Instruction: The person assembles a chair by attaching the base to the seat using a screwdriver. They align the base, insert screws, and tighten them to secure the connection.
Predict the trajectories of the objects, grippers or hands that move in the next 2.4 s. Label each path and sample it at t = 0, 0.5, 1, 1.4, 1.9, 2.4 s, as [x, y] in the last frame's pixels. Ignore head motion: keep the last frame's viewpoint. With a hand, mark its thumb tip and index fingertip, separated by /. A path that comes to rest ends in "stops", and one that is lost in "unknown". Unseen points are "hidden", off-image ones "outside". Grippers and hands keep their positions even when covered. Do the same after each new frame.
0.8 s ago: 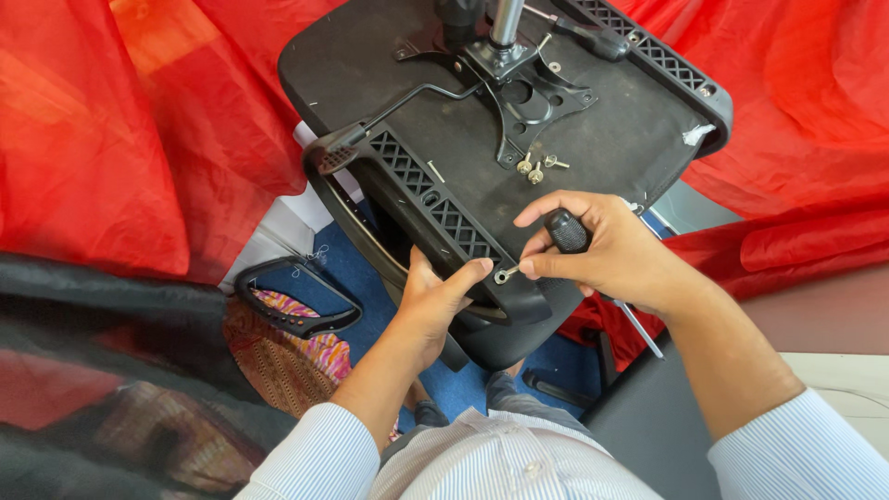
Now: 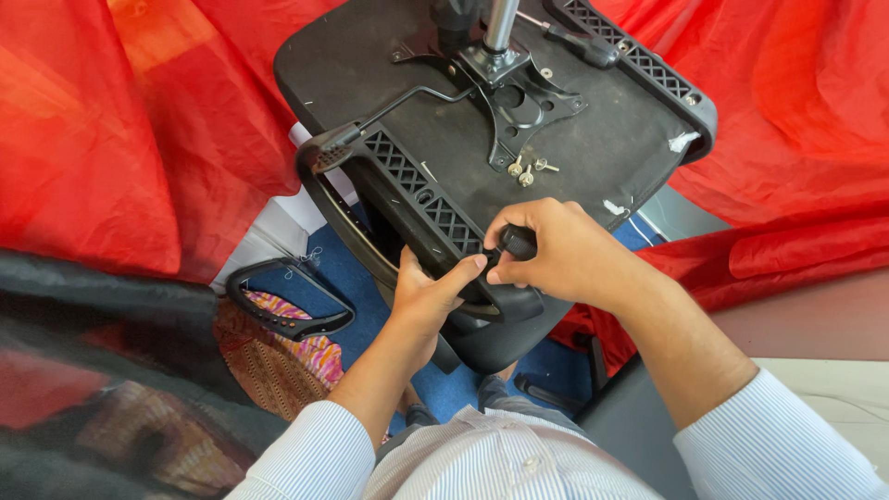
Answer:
black-handled screwdriver: [521, 243] [520, 244] [529, 240] [575, 227] [609, 215] [639, 194]
left hand: [479, 259]/[447, 238] [481, 261]/[446, 239] [481, 265]/[444, 242] [487, 270]/[447, 248] [492, 259]/[407, 228] [520, 282]/[415, 235]
right hand: [496, 272]/[494, 249] [493, 272]/[490, 248] [497, 286]/[504, 254] [515, 228]/[515, 209] [590, 188]/[596, 128] [624, 183]/[661, 128]

